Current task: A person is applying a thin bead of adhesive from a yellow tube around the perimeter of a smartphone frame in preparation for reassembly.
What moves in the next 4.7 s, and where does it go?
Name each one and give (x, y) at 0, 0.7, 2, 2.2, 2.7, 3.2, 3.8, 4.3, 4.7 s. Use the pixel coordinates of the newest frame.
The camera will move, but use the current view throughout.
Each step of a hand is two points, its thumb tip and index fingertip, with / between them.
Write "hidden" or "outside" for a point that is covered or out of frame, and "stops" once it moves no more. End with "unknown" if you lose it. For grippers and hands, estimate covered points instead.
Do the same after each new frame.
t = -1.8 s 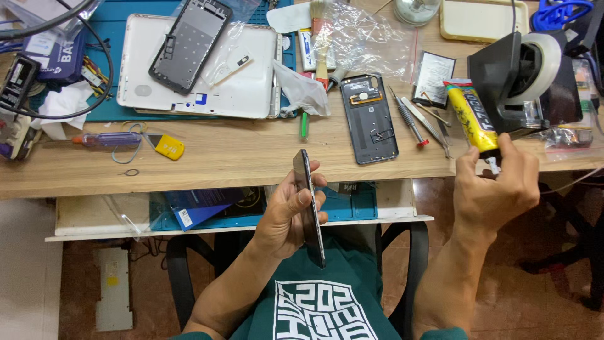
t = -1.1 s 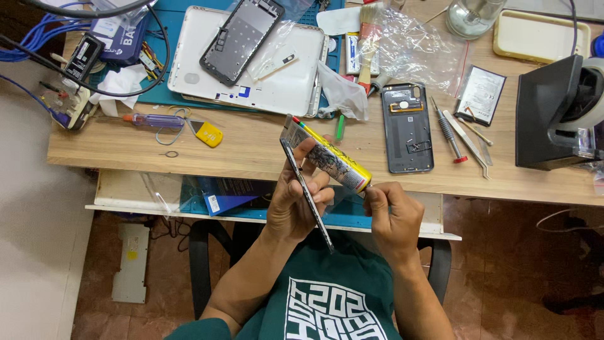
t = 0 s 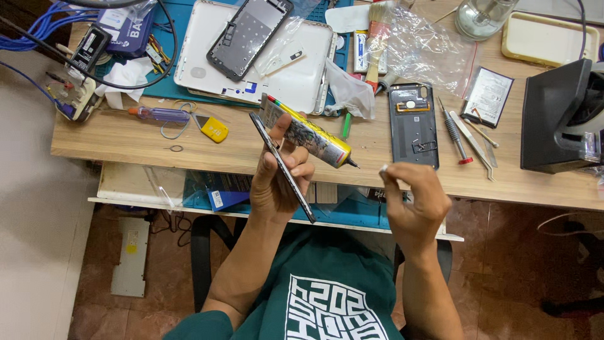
black smartphone without back cover: (282, 168) (325, 205) (333, 213) stops
yellow glue tube: (306, 132) (356, 171) (434, 244) (436, 245) (440, 245) stops
small white glue cap: (384, 169) hidden (372, 146) stops
left hand: (268, 157)/(288, 118) (328, 203)/(344, 155) (332, 198)/(332, 181) stops
right hand: (387, 168)/(386, 168) (357, 193)/(352, 141) (419, 257)/(434, 221) (422, 252)/(434, 221) stops

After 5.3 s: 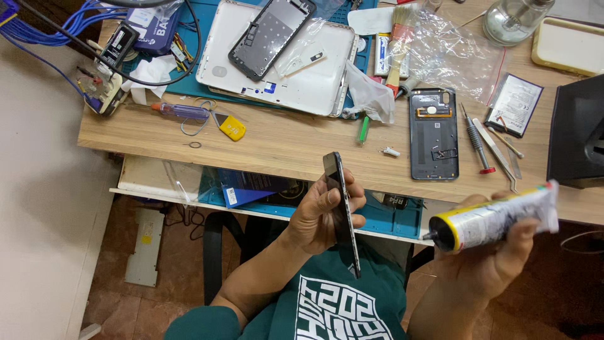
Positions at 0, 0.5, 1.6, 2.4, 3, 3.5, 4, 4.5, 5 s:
black smartphone without back cover: (343, 214) (340, 220) (301, 185) (301, 184) (318, 199) (322, 194) (336, 196) (372, 206) (367, 213)
yellow glue tube: (493, 219) (368, 172) (323, 134) (322, 134) (326, 140) (331, 140) (350, 142) (437, 145) (544, 131)
small white glue cap: (391, 152) hidden (373, 200) (370, 198) (373, 187) (371, 191) (387, 196) (476, 202) (545, 182)
left hand: (337, 195)/(349, 178) (338, 208)/(361, 167) (284, 168)/(306, 127) (286, 167)/(307, 129) (302, 188)/(315, 135) (307, 181)/(320, 134) (323, 184)/(337, 138) (372, 192)/(385, 147) (369, 190)/(386, 166)
right hand: (530, 226)/(497, 197) (377, 144)/(367, 148) (375, 204)/(381, 201) (372, 203)/(378, 199) (374, 189)/(375, 182) (365, 194)/(372, 190) (382, 197)/(384, 200) (496, 208)/(465, 211) (546, 177)/(545, 184)

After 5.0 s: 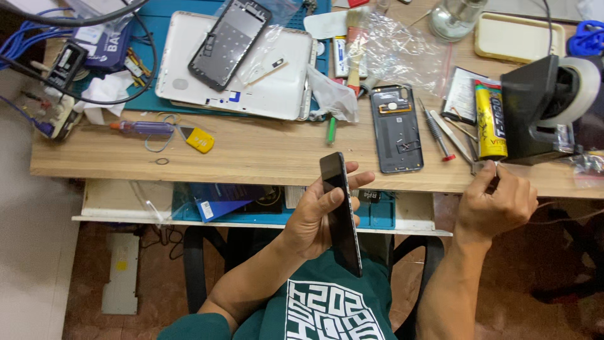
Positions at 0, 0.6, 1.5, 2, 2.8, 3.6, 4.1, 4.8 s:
black smartphone without back cover: (342, 213) (349, 252) (358, 231) (359, 238) (356, 238) (355, 239) (355, 239) (362, 240)
left hand: (341, 191)/(354, 166) (355, 228)/(381, 215) (346, 244)/(351, 226) (342, 244)/(346, 244) (349, 247)/(356, 244) (351, 245)/(362, 241) (351, 243)/(359, 241) (350, 243)/(353, 244)
right hand: (497, 161)/(497, 167) (369, 236)/(381, 210) (376, 238)/(393, 223) (384, 244)/(382, 246) (380, 247)/(374, 241) (384, 252)/(375, 241) stops

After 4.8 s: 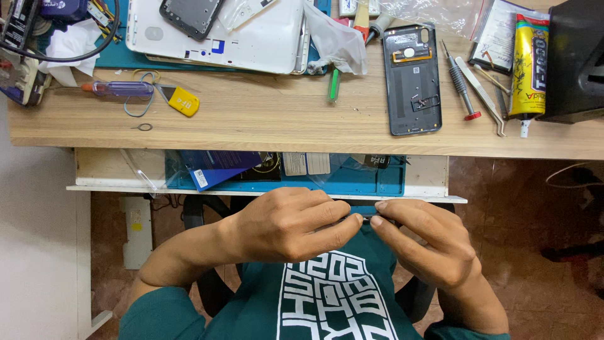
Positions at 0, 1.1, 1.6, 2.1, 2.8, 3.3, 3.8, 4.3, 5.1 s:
black smartphone without back cover: (362, 217) (356, 214) (355, 214) (359, 210) (357, 214) (352, 210) (356, 213) (361, 217) (357, 211)
right hand: (388, 232)/(377, 221) (373, 225)/(391, 222) (380, 227)/(374, 220) (381, 223)/(374, 215) (385, 225)/(374, 218) (385, 225)/(373, 215) (373, 223)/(391, 220) (378, 230)/(379, 223) (379, 223)/(373, 222)

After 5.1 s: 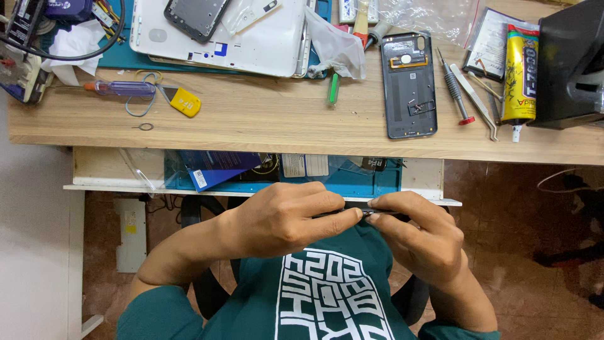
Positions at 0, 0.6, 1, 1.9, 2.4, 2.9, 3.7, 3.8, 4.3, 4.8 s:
black smartphone without back cover: (357, 210) (355, 205) (353, 202) (351, 202) (352, 202) (351, 202) (349, 201) (349, 202) (346, 203) (350, 183)
left hand: (340, 219)/(356, 213) (346, 218)/(356, 212) (347, 219)/(356, 213) (344, 219)/(353, 212) (345, 219)/(354, 211) (343, 221)/(352, 212) (343, 219)/(350, 211) (342, 220)/(351, 212) (339, 208)/(358, 197) (338, 182)/(343, 151)
right hand: (378, 222)/(372, 221) (379, 220)/(372, 217) (381, 219)/(369, 215) (377, 220)/(366, 215) (378, 222)/(366, 216) (373, 222)/(364, 215) (372, 219)/(361, 215) (373, 218)/(363, 216) (385, 223)/(436, 185) (413, 200)/(425, 156)

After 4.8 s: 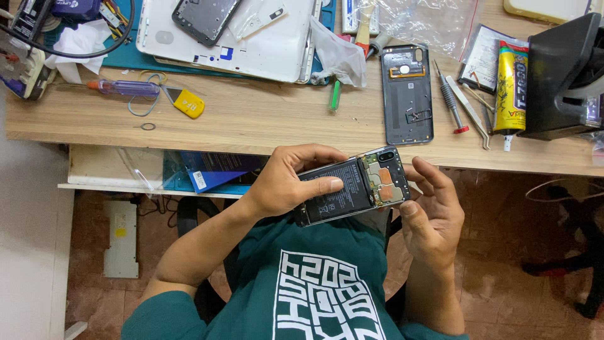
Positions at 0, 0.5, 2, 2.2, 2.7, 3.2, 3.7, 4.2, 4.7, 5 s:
black smartphone without back cover: (351, 186) (360, 193) (361, 211) (360, 210) (359, 209) (359, 209) (360, 209) (361, 210) (363, 217) (359, 217)
left hand: (340, 185)/(345, 155) (349, 196)/(356, 173) (355, 225)/(367, 220) (355, 225)/(367, 219) (353, 222)/(366, 219) (355, 226)/(366, 219) (357, 226)/(368, 220) (358, 225)/(368, 220) (345, 223)/(355, 220) (352, 226)/(350, 215)
right hand: (411, 204)/(423, 162) (410, 204)/(427, 157) (383, 225)/(375, 223) (382, 227)/(373, 222) (380, 224)/(372, 222) (380, 224)/(374, 223) (382, 222)/(375, 224) (384, 224)/(376, 225) (389, 227)/(376, 224) (387, 224)/(376, 220)

